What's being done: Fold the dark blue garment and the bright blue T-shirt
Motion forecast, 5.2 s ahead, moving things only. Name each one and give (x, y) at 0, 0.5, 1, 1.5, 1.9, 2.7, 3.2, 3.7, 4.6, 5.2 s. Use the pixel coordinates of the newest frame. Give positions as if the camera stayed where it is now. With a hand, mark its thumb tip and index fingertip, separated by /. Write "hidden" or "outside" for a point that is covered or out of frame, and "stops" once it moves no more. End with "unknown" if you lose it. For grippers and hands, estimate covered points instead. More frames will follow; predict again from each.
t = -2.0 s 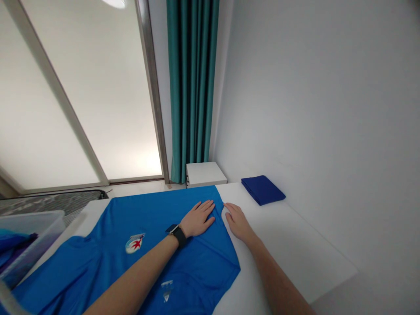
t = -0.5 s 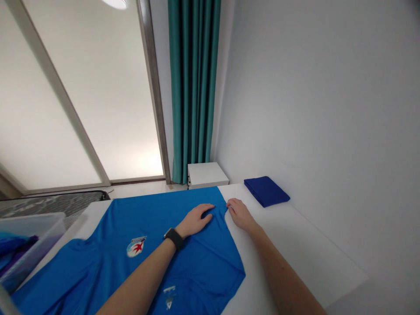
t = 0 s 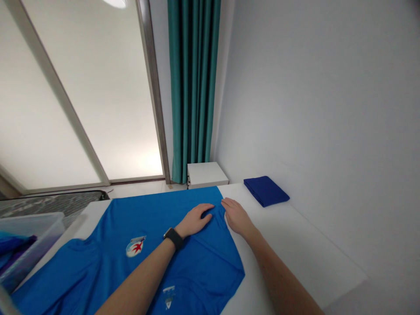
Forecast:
bright blue T-shirt: (163, 242) (163, 243) (163, 243) (163, 244) (167, 245) (167, 244) (167, 244) (168, 244) (167, 251) (166, 252)
left hand: (211, 215)/(215, 206) (211, 215)/(215, 207) (212, 216)/(215, 207) (212, 222)/(218, 213) (200, 212)/(199, 216) (193, 227)/(191, 232) (191, 227)/(189, 232) (191, 229)/(193, 226) (152, 250)/(159, 247) (151, 259)/(159, 257)
right hand: (228, 211)/(220, 204) (228, 210)/(222, 205) (226, 205)/(222, 205) (224, 205)/(225, 206) (224, 205)/(224, 207) (224, 205)/(224, 206) (217, 215)/(214, 206) (212, 234)/(215, 215) (204, 247)/(201, 229) (168, 254)/(163, 240)

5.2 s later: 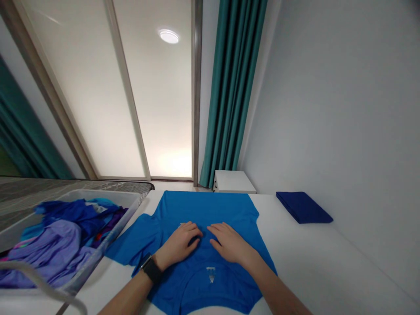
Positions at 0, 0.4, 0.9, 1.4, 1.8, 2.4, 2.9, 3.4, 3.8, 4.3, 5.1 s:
bright blue T-shirt: (209, 238) (207, 235) (207, 234) (203, 233) (198, 235) (201, 233) (201, 234) (202, 234) stops
left hand: (198, 239)/(203, 240) (170, 217)/(175, 209) (145, 220)/(153, 214) (143, 225)/(158, 214) (119, 223)/(125, 220) (106, 225)/(113, 220) (113, 224)/(117, 221) (140, 221)/(142, 212) (152, 216)/(162, 207) (154, 218)/(161, 209) (150, 218)/(157, 209)
right hand: (211, 239)/(205, 228) (201, 240)/(196, 229) (202, 241)/(198, 230) (180, 239)/(175, 234) (117, 269)/(123, 258) (154, 235)/(153, 239) (137, 257)/(139, 251) (179, 212)/(180, 219) (187, 217)/(183, 217) (182, 214)/(177, 210) (172, 205)/(167, 205)

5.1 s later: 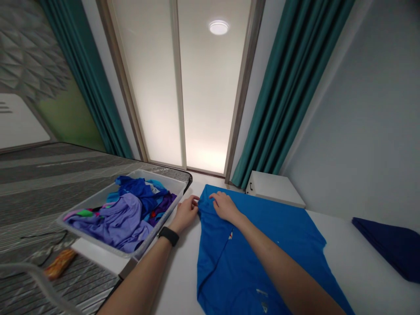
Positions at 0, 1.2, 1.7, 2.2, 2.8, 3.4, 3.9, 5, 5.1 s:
left hand: (194, 208)/(200, 201) (198, 206)/(201, 205) (201, 211)/(203, 209) (205, 264)/(208, 265) (186, 270)/(190, 265) (181, 276)/(185, 281) (189, 254)/(193, 256) (198, 205)/(203, 204) (197, 205)/(201, 204)
right hand: (215, 201)/(210, 198) (216, 202)/(217, 202) (228, 211)/(226, 207) (228, 216)/(223, 208) (233, 231)/(220, 217) (238, 237)/(223, 221) (232, 230)/(226, 218) (235, 223)/(229, 214) (234, 224)/(229, 214)

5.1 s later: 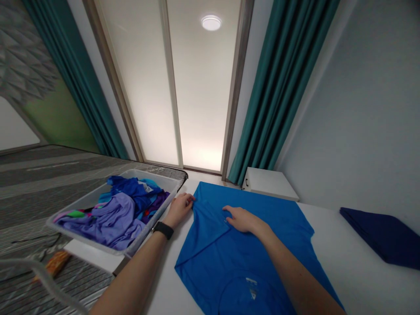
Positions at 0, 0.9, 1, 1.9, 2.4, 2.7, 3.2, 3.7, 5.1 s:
left hand: (191, 202)/(195, 201) (194, 203)/(197, 203) (193, 203)/(196, 202) (192, 204)/(196, 203) (197, 232)/(197, 235) (184, 266)/(186, 260) (185, 266)/(182, 264) (183, 268)/(184, 268) (206, 222)/(205, 206)
right hand: (227, 219)/(222, 209) (228, 225)/(224, 222) (230, 223)/(227, 221) (231, 222)/(225, 217) (230, 223)/(224, 220) (231, 224)/(225, 219) (264, 220)/(254, 216) (239, 225)/(233, 221) (207, 206)/(203, 198)

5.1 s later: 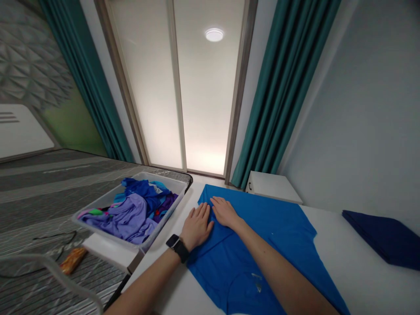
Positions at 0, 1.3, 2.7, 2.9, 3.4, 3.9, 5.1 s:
left hand: (213, 222)/(212, 207) (211, 223)/(208, 208) (198, 252)/(208, 232) (192, 254)/(203, 233) (189, 276)/(203, 248) (187, 285)/(204, 256) (205, 218)/(204, 206)
right hand: (213, 207)/(210, 199) (217, 206)/(216, 198) (208, 231)/(205, 215) (208, 232)/(205, 215) (205, 244)/(200, 225) (222, 239)/(219, 221) (232, 230)/(230, 216)

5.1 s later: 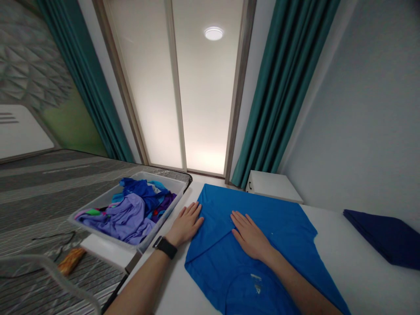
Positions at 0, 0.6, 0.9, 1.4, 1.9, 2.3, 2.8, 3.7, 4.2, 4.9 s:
left hand: (203, 218)/(202, 206) (206, 218)/(207, 204) (210, 224)/(209, 210) (211, 225)/(212, 212) (210, 225)/(211, 211) (209, 225)/(210, 211) (208, 226)/(209, 210) (211, 229)/(212, 216) stops
right hand: (231, 230)/(229, 215) (225, 240)/(218, 223) (232, 228)/(227, 224) (236, 230)/(231, 229) (238, 224)/(236, 227) (234, 226)/(236, 230) (235, 224)/(231, 225) (235, 225)/(230, 224) (213, 202)/(211, 199) (208, 204)/(207, 197)

